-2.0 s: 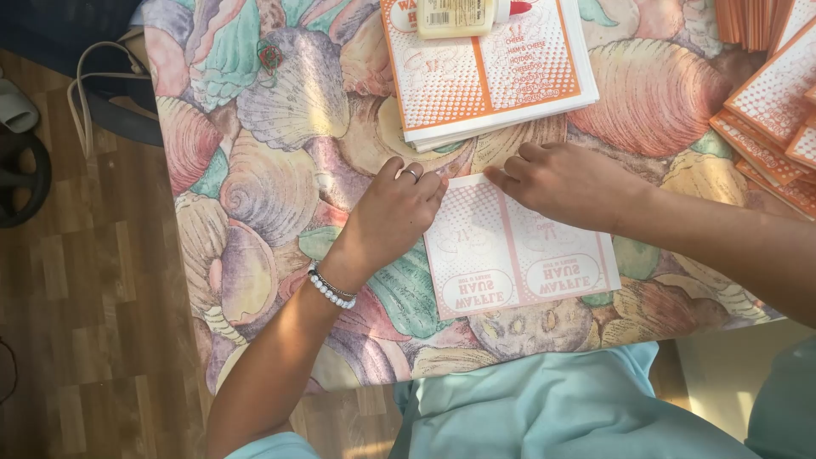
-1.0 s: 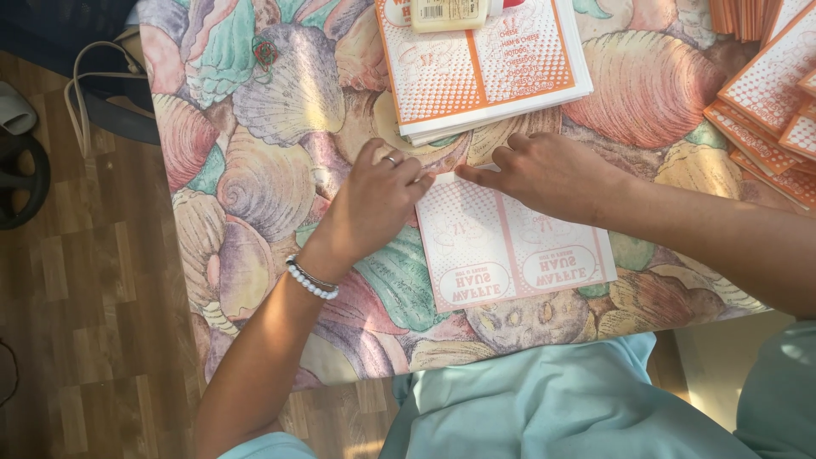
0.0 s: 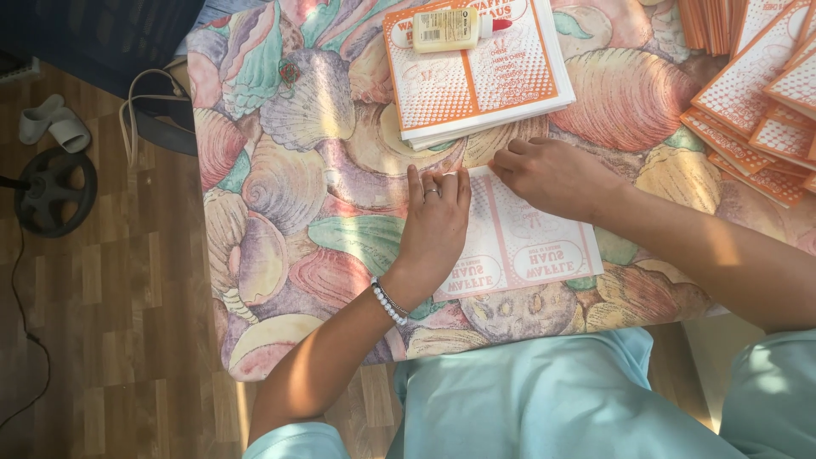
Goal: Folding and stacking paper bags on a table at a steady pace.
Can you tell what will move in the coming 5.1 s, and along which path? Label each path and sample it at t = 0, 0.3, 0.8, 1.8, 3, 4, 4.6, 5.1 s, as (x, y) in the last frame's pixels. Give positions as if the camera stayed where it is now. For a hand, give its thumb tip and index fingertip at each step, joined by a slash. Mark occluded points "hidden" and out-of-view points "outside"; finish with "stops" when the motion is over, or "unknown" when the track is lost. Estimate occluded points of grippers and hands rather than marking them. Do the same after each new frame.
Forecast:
orange and white printed paper bag: (506, 229) (506, 229) (507, 228) (504, 225) (506, 227) (507, 134) (501, 179) (497, 241)
left hand: (452, 204)/(461, 173) (456, 202)/(461, 177) (459, 198)/(486, 166) (462, 206)/(488, 161) (455, 185)/(447, 174) (455, 160)/(459, 146) (462, 188)/(449, 208) (435, 226)/(428, 202)
right hand: (518, 175)/(507, 170) (544, 168)/(535, 163) (544, 172)/(523, 164) (585, 150)/(574, 141) (563, 162)/(565, 166) (731, 49)/(688, 47) (417, 115)/(419, 122) (433, 176)/(428, 168)

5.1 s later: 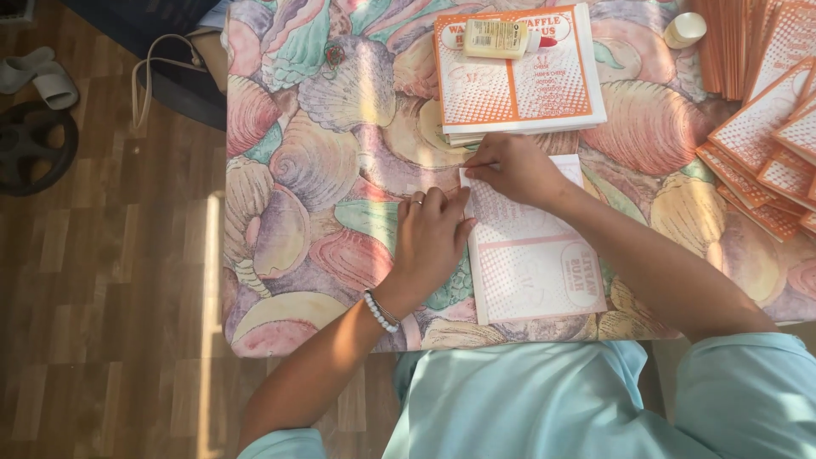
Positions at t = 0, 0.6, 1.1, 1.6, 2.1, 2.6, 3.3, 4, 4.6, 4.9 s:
left hand: (473, 218)/(468, 194) (475, 222)/(462, 181) (473, 222)/(451, 173) (473, 225)/(461, 182) (477, 220)/(459, 179) (478, 220)/(484, 157) (492, 207)/(491, 174) (495, 204)/(499, 176) stops
right hand: (471, 172)/(466, 164) (466, 173)/(465, 166) (467, 174)/(467, 167) (486, 181)/(488, 184) (488, 186)/(488, 185) (493, 187)/(488, 186) (569, 180)/(549, 174) (565, 182)/(537, 171) (600, 178)/(595, 179) (535, 184)/(529, 187)

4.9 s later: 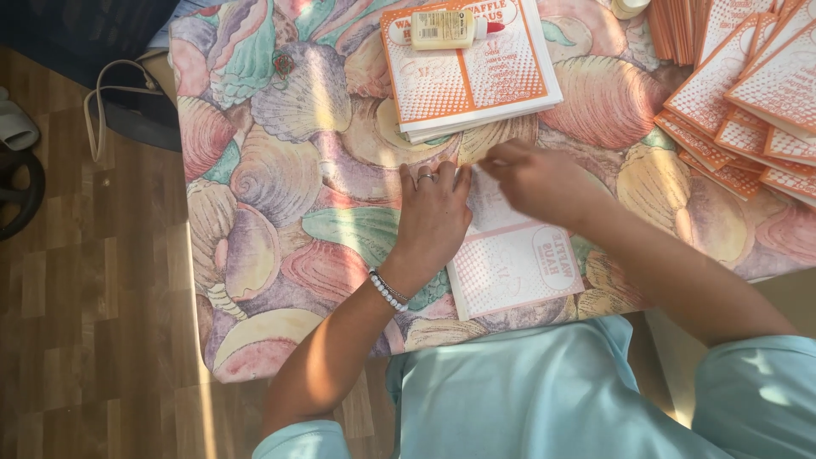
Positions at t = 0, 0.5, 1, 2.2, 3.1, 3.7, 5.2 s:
orange and white printed paper bag: (510, 229) (504, 231) (506, 231) (529, 145) (494, 167) (526, 150) (497, 150)
left hand: (463, 201)/(465, 171) (442, 195)/(447, 176) (459, 195)/(446, 166) (456, 163)/(457, 148) (478, 135)/(486, 125) (507, 137)/(500, 102) (474, 114)/(478, 107)
right hand: (497, 173)/(493, 176) (501, 170)/(502, 175) (538, 158)/(533, 161) (554, 146)/(564, 120) (532, 180)/(544, 62) (525, 136)/(536, 106) (546, 164)/(556, 108)

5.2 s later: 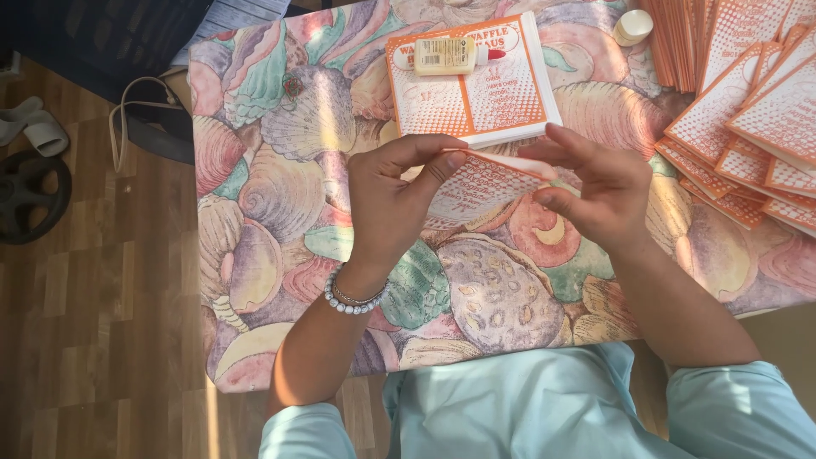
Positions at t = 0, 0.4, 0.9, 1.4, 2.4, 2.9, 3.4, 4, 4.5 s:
orange and white printed paper bag: (485, 182) (491, 178) (495, 178) (518, 209) (516, 183) (508, 211) stops
left hand: (459, 150)/(463, 144) (468, 159)/(468, 148) (468, 155)/(471, 148) (474, 164)/(473, 150) (432, 184)/(429, 181) (463, 235)/(474, 203) (462, 245)/(475, 202) (465, 249)/(475, 201) (470, 252)/(490, 207)
right hand: (535, 195)/(544, 141) (547, 174)/(549, 166) (547, 176)/(555, 170) (570, 146)/(573, 134) (485, 217)/(488, 220) (497, 250)/(492, 251) (534, 241)/(529, 243) (499, 199)/(482, 187) (528, 243)/(517, 242)

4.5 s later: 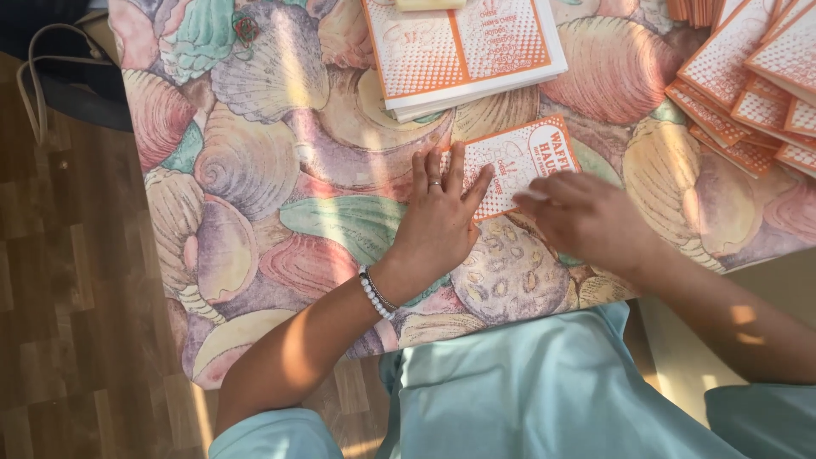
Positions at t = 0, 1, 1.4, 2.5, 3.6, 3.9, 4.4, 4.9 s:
orange and white printed paper bag: (510, 171) (513, 170) (507, 172) (517, 173) (739, 82) outside stops
left hand: (467, 220)/(488, 169) (468, 213)/(471, 159) (462, 215)/(473, 166) (487, 153)/(484, 150) (425, 105)/(420, 86) (423, 82)/(420, 83) (418, 69)/(367, 39) (419, 75)/(406, 75)
right hand: (532, 208)/(519, 207) (579, 138)/(571, 124) (559, 205)/(538, 200) (546, 155)/(553, 150) outside (449, 86)/(446, 78) (448, 69)/(450, 58) (450, 88)/(439, 78)

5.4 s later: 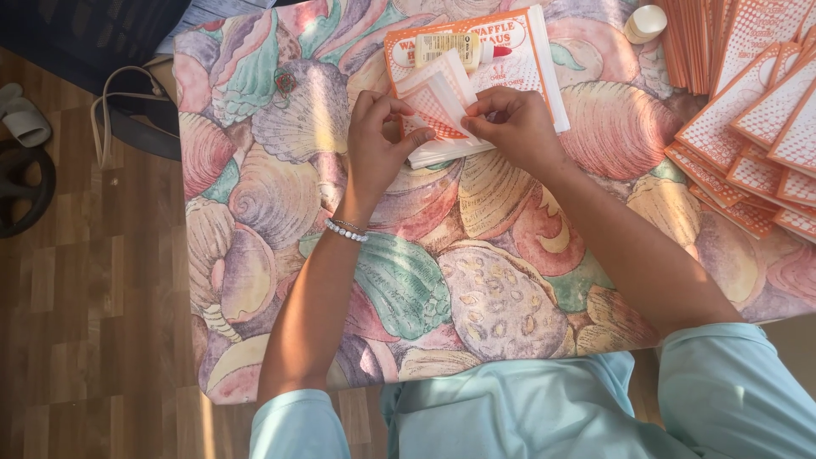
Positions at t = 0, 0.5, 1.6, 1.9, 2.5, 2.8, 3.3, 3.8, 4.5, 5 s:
orange and white printed paper bag: (468, 84) (471, 84) (464, 81) (461, 82) (464, 79) (483, 14) (467, 5) (457, 156) (473, 156) (473, 147)
glue bottle with red tip: (451, 48) (451, 48) (451, 48) (451, 48) (479, 18) (438, 113) (444, 86) (451, 56) stops
left hand: (437, 130)/(409, 116) (438, 129)/(419, 116) (401, 92)/(398, 62) (408, 88)/(413, 78) (415, 100)/(398, 103) (412, 25)/(395, 39) (387, 10)/outside (374, 127)/(381, 130) (377, 164)/(393, 163) (389, 170)/(405, 163)
right hand: (466, 126)/(469, 118) (466, 116)/(467, 115) (463, 117)/(466, 85) (465, 109)/(471, 74) (477, 31)/(474, 10) (465, 127)/(440, 95) (534, 61)/outside (519, 183)/(485, 115) (538, 164)/(558, 119) (532, 159)/(554, 107)

